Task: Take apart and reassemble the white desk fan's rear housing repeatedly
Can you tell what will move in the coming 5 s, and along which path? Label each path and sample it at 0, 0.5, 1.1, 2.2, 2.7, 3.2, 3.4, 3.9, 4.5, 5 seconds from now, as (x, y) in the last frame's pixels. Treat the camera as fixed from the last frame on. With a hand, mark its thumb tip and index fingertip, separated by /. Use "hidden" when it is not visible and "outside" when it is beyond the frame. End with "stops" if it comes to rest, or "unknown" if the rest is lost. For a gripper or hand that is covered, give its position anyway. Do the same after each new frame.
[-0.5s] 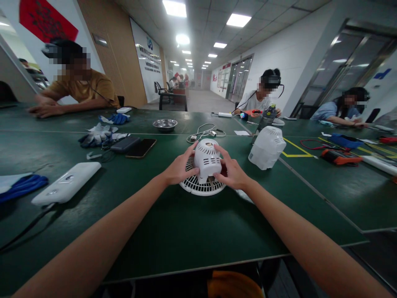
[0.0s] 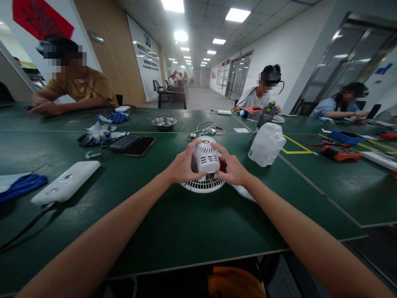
white round fan grille with motor: (202, 174) (202, 175) (204, 175) (203, 164) (207, 156) (209, 159) (205, 158) (199, 155) stops
white vented motor cover: (206, 158) (207, 160) (207, 160) (218, 144) (220, 153) (227, 150) (241, 146) (241, 154) stops
stack of white motor covers: (267, 145) (267, 145) (267, 145) (267, 145) (267, 145) (267, 145) (267, 145) (268, 144) (276, 128) (246, 134)
left hand: (205, 174)/(202, 140) (202, 181)/(201, 141) (201, 179)/(201, 142) (171, 141)/(182, 142) (193, 152)/(192, 153) (194, 153)/(192, 154) (192, 153)/(190, 154) (188, 152)/(185, 153) stops
right hand: (217, 173)/(211, 145) (216, 175)/(210, 146) (217, 173)/(210, 145) (220, 160)/(228, 138) (225, 151)/(217, 158) (228, 150)/(229, 144) (236, 152)/(246, 140) (264, 144)/(284, 129) (263, 138)/(288, 133) (239, 145)/(257, 135)

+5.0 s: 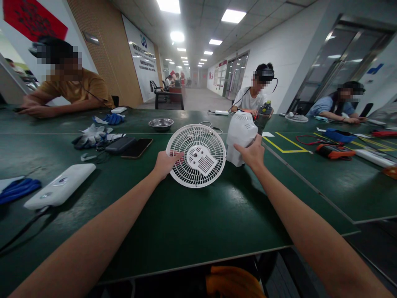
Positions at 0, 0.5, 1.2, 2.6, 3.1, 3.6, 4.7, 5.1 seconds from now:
white round fan grille with motor: (196, 156) (196, 155) (196, 155) (196, 155) (196, 152) (193, 168) (195, 171) (195, 171)
stack of white motor covers: (241, 134) (262, 138) (263, 138) (259, 143) stops
white vented motor cover: hidden hidden (269, 124) (225, 148) (224, 148) (224, 148) (225, 147) (220, 144)
left hand: (183, 154)/(181, 154) (184, 154)/(182, 154) (183, 154)/(182, 153) (184, 154)/(181, 154) (175, 145)/(179, 151) (172, 145)/(183, 150) (182, 153)/(182, 156) (182, 153)/(183, 156)
right hand: (235, 145)/(253, 135) (259, 143)/(277, 134) (264, 138)/(276, 128) (222, 150)/(220, 156) (215, 153)/(211, 154) unknown

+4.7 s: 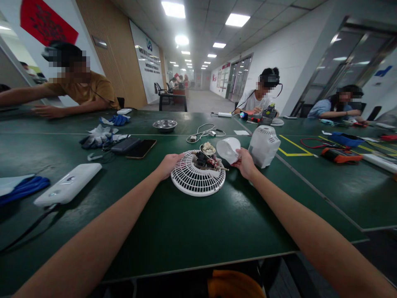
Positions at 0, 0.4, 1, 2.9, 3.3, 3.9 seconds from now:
white round fan grille with motor: (198, 172) (198, 172) (198, 172) (197, 183) (197, 181) (202, 177)
white vented motor cover: (228, 150) (224, 147) (210, 148) (205, 159) stops
left hand: (185, 155)/(186, 158) (185, 155)/(186, 158) (185, 153)/(184, 149) (199, 173)/(200, 157) (198, 171)/(198, 155) (204, 177)/(202, 142)
right hand: (236, 150)/(236, 147) (236, 147)/(226, 152) (215, 162)/(225, 138) (210, 173)/(212, 142) (211, 173)/(215, 142) (217, 175)/(210, 147)

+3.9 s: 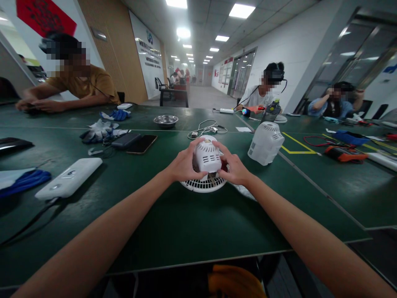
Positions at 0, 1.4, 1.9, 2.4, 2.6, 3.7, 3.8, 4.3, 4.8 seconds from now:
white round fan grille with motor: (203, 173) (204, 166) (206, 154) (207, 159) (204, 156) (198, 154) stops
stack of white motor covers: (265, 143) (265, 143) (265, 143) (265, 143) (265, 143) (267, 139) (267, 139) (266, 125) (257, 136)
white vented motor cover: (208, 157) (215, 146) (218, 153) (226, 150) (242, 146) (244, 153) (244, 153) (244, 153) hidden
left hand: (206, 174)/(204, 138) (179, 142)/(184, 144) (191, 149)/(191, 150) (194, 150)/(191, 152) (191, 150)/(188, 151) (186, 150)/(184, 150) stops
right hand: (219, 171)/(213, 143) (220, 162)/(228, 138) (228, 151)/(217, 157) (230, 149)/(237, 140) (239, 153)/(247, 137) (256, 151)/(274, 142) (257, 150)/(275, 143) (251, 140)/(271, 133) (251, 143)/(269, 137)

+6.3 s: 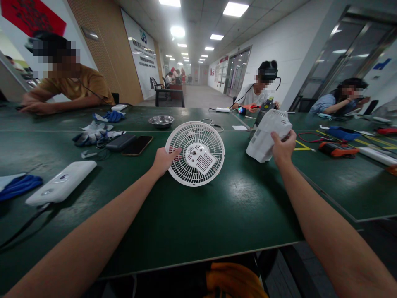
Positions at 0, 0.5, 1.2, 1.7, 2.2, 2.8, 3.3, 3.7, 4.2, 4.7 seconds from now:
white round fan grille with motor: (195, 154) (195, 153) (196, 154) (195, 153) (195, 153) (197, 151) (195, 159) (195, 166) stops
white vented motor cover: (276, 123) (273, 121) (243, 126) (227, 147) (224, 145) stops
left hand: (181, 149)/(180, 150) (181, 149)/(180, 149) (181, 149)/(180, 150) (181, 149)/(180, 150) (181, 150)/(180, 150) (180, 147)/(181, 151) (165, 137)/(181, 148) (180, 149)/(184, 150) stops
right hand: (272, 133)/(286, 127) (268, 134)/(284, 125) (244, 142)/(260, 128) (225, 157)/(236, 149) (225, 146)/(225, 151) (215, 152)/(211, 158) (213, 160)/(222, 156) (209, 169)/(217, 160) (227, 153)/(230, 141) (226, 151)/(235, 141)

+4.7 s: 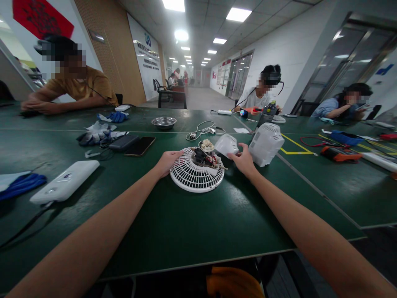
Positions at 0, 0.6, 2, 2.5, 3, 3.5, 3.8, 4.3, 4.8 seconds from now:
white round fan grille with motor: (197, 169) (197, 169) (197, 179) (197, 179) (202, 174) (201, 174) (201, 174) (201, 174) (201, 171)
white vented motor cover: (226, 147) (208, 145) (205, 156) (205, 155) (205, 156) (204, 159) (204, 160) (204, 160) (210, 154)
left hand: (184, 152)/(186, 153) (184, 152)/(186, 153) (199, 169)/(198, 155) (197, 172)/(197, 154) (202, 177)/(198, 140) (200, 176)/(201, 144) (198, 182)/(200, 143) (199, 181)/(199, 144) (193, 159)/(191, 141)
right hand: (228, 153)/(237, 144) (215, 160)/(222, 143) (210, 170)/(212, 143) (211, 171)/(214, 144) (215, 172)/(212, 144) (215, 174)/(209, 146) (215, 176)/(210, 146) (213, 177)/(209, 145) (225, 162)/(220, 147)

